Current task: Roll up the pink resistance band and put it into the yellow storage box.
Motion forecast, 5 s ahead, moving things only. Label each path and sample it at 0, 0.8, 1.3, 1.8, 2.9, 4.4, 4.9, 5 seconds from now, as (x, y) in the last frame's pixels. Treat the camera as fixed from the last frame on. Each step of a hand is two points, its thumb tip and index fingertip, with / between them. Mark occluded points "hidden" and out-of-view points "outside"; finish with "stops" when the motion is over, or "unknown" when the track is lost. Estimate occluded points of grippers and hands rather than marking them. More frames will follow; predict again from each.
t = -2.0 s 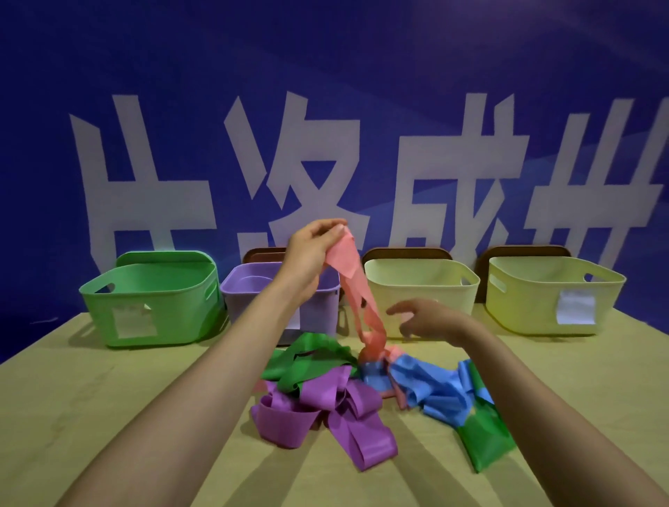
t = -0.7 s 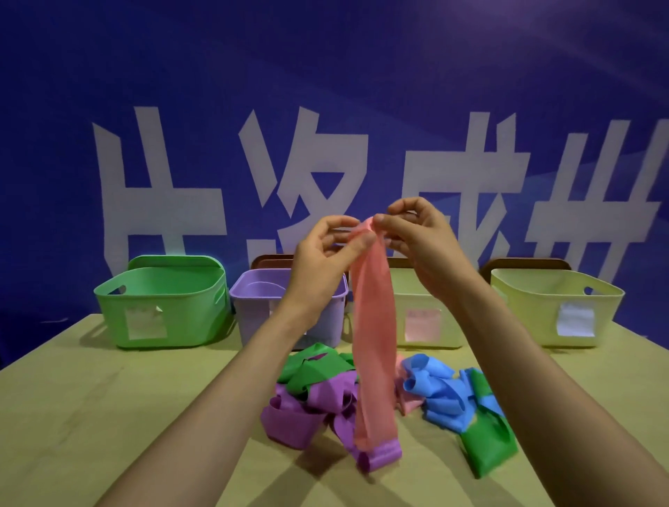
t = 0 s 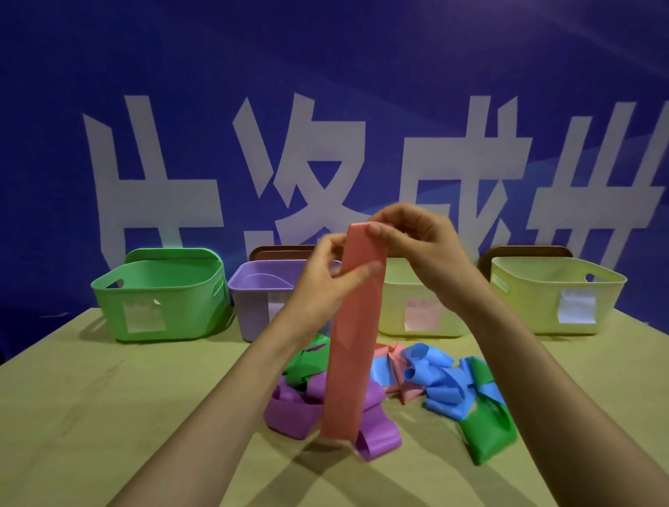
pink resistance band: (353, 332) (371, 315) (361, 471) (361, 454) (362, 455) (369, 455) (362, 447) (365, 450)
left hand: (377, 262)/(367, 240) (373, 324)/(381, 325) (338, 352)/(336, 344) (345, 338)/(353, 337) (354, 335)/(363, 335) (352, 347)/(360, 341) (351, 342)/(359, 337) (354, 346)/(360, 340)
right hand: (369, 226)/(367, 225) (378, 224)/(376, 225) (349, 341)/(347, 339) (363, 336)/(354, 331) (368, 337)/(360, 330) (370, 347)/(362, 337) (366, 342)/(361, 321) (369, 343)/(361, 336)

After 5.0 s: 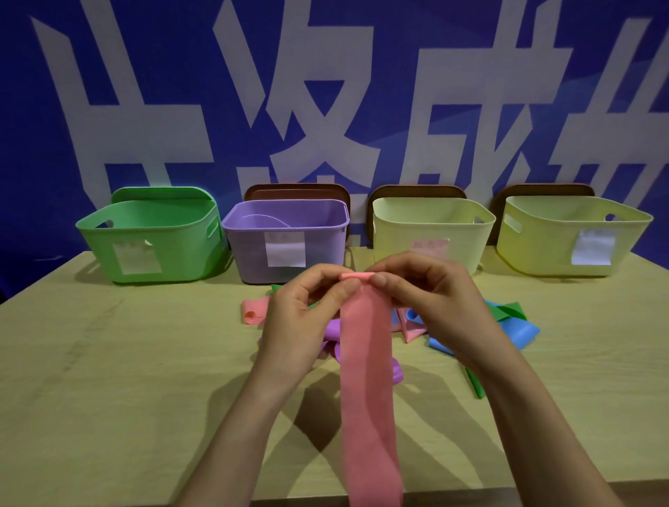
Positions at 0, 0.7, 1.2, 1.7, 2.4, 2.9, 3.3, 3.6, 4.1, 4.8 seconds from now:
pink resistance band: (368, 387) (365, 383) (361, 384) (358, 356) (345, 280) (353, 284) (345, 294) (348, 294) (354, 298) (372, 292)
left hand: (358, 282)/(365, 276) (353, 279)/(364, 278) (358, 278)/(365, 276) (353, 281)/(354, 275) (337, 221)/(340, 212) (344, 247)/(347, 235) (346, 239)/(349, 228) (358, 247)/(340, 222) (370, 254)/(363, 249) (352, 258)/(355, 248)
right hand: (375, 279)/(365, 272) (368, 290)/(366, 267) (372, 286)/(366, 273) (367, 276)/(358, 276) (356, 215)/(349, 223) (359, 235)/(350, 231) (362, 250)/(353, 229) (370, 248)/(353, 239) (368, 265)/(367, 250) (367, 267)/(359, 248)

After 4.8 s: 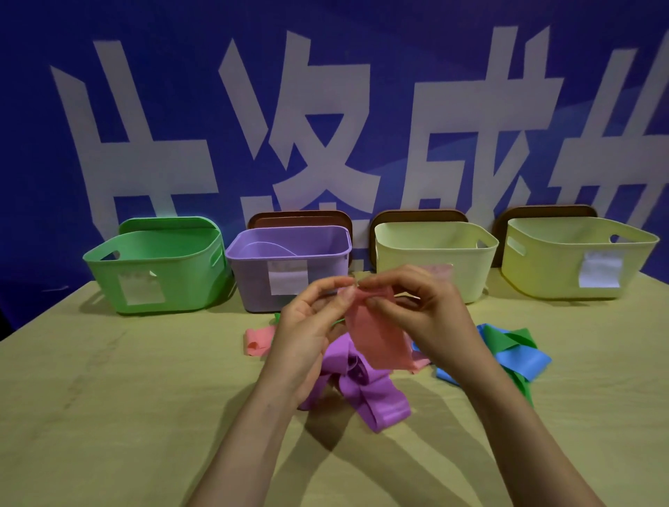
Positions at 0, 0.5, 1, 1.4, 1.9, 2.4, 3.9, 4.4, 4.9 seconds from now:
pink resistance band: (374, 326) (364, 344) (362, 346) (364, 334) (363, 331) (361, 331) (361, 343) stops
left hand: (353, 292)/(357, 281) (355, 296)/(356, 288) (374, 314)/(370, 308) (380, 307)/(362, 296) (358, 298)/(356, 302) (356, 300)/(350, 307) (370, 312)/(371, 296) (376, 320)/(375, 316) (366, 315)/(370, 308)
right hand: (369, 300)/(360, 282) (363, 303)/(363, 292) (383, 275)/(367, 298) (379, 281)/(365, 295) (381, 279)/(369, 290) (380, 277)/(368, 286) (370, 321)/(375, 309) (375, 325)/(374, 310) (373, 327)/(368, 304)

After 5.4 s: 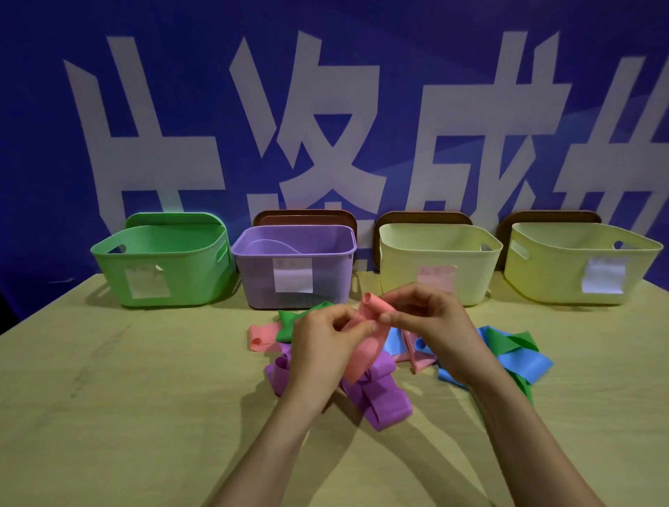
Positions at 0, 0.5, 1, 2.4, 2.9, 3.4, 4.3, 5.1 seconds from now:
pink resistance band: (369, 331) (366, 328) (371, 330) (376, 312) (381, 305) (370, 296) stops
left hand: (380, 319)/(371, 324) (383, 305)/(374, 321) (382, 316)/(378, 302) (371, 313)/(373, 310) (370, 313)/(376, 305) (362, 300)/(358, 282) (362, 303)/(367, 299) (358, 308)/(363, 291)
right hand: (380, 321)/(379, 302) (371, 321)/(382, 310) (381, 314)/(368, 300) (386, 316)/(380, 299) (376, 314)/(387, 301) (377, 311)/(376, 287) (367, 315)/(372, 293) (368, 309)/(362, 288)

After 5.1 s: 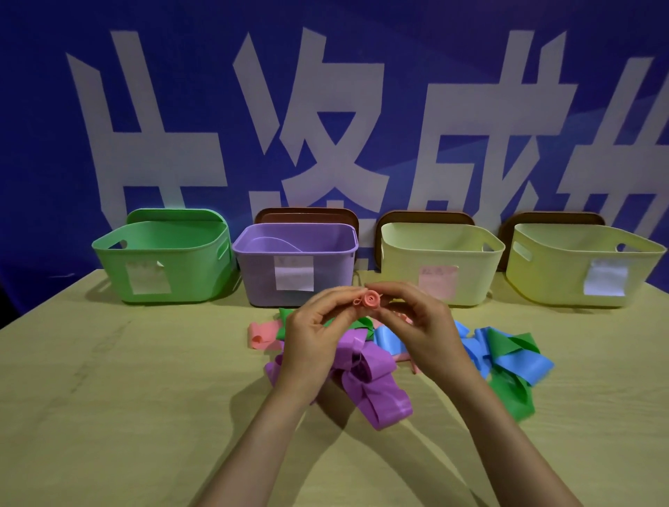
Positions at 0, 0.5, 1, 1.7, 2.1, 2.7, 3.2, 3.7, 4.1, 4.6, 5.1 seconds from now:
pink resistance band: (370, 300) (373, 291) (389, 254) (413, 174) (407, 195) (399, 157) (392, 134) (389, 148) (399, 147) (412, 161) (418, 175)
left hand: (360, 307)/(366, 290) (378, 300)/(373, 286) (378, 264)/(380, 257) (413, 183)/(417, 173) (408, 194)/(408, 193) (398, 156)/(385, 151) (380, 133)/(374, 129) (379, 146)/(371, 140) (394, 138)/(394, 136) (408, 156)/(405, 161) (415, 183)/(418, 171)
right hand: (370, 308)/(365, 287) (374, 304)/(374, 292) (386, 268)/(391, 244) (415, 175)/(411, 167) (411, 194)/(407, 190) (398, 163)/(400, 151) (390, 147)/(401, 131) (391, 144)/(385, 144) (403, 142)/(389, 151) (412, 158)/(412, 160) (418, 173)/(417, 163)

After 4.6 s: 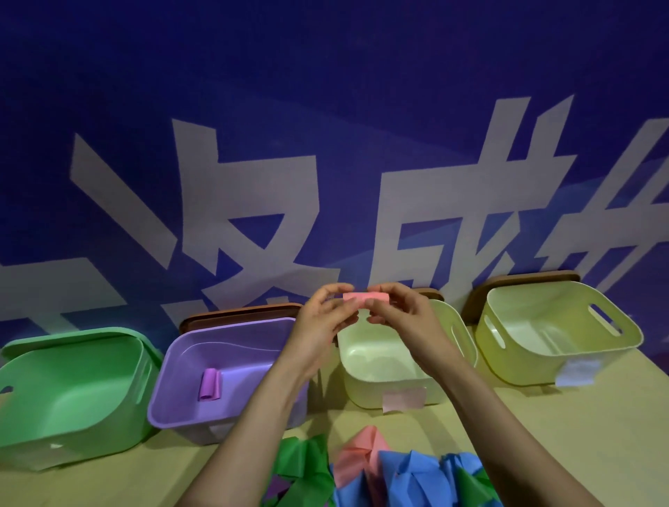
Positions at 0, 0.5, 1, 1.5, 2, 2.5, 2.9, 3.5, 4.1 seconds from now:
pink resistance band: (366, 299) (374, 299) (378, 333) (363, 356) (360, 361) (361, 355) (361, 355) (361, 355) (363, 362)
left hand: (359, 296)/(357, 290) (372, 303)/(375, 291) (366, 312)/(370, 312) (366, 306)/(361, 325) (366, 308)/(360, 328) (356, 308)/(352, 335) (333, 326)/(339, 337) (365, 322)/(365, 337) (365, 325)/(368, 335)
right hand: (366, 300)/(366, 293) (375, 305)/(372, 286) (371, 324)/(377, 331) (359, 341)/(362, 351) (356, 347)/(358, 346) (378, 329)/(376, 334) (362, 335)/(356, 337) (375, 347)/(375, 346) (363, 350)/(365, 346)

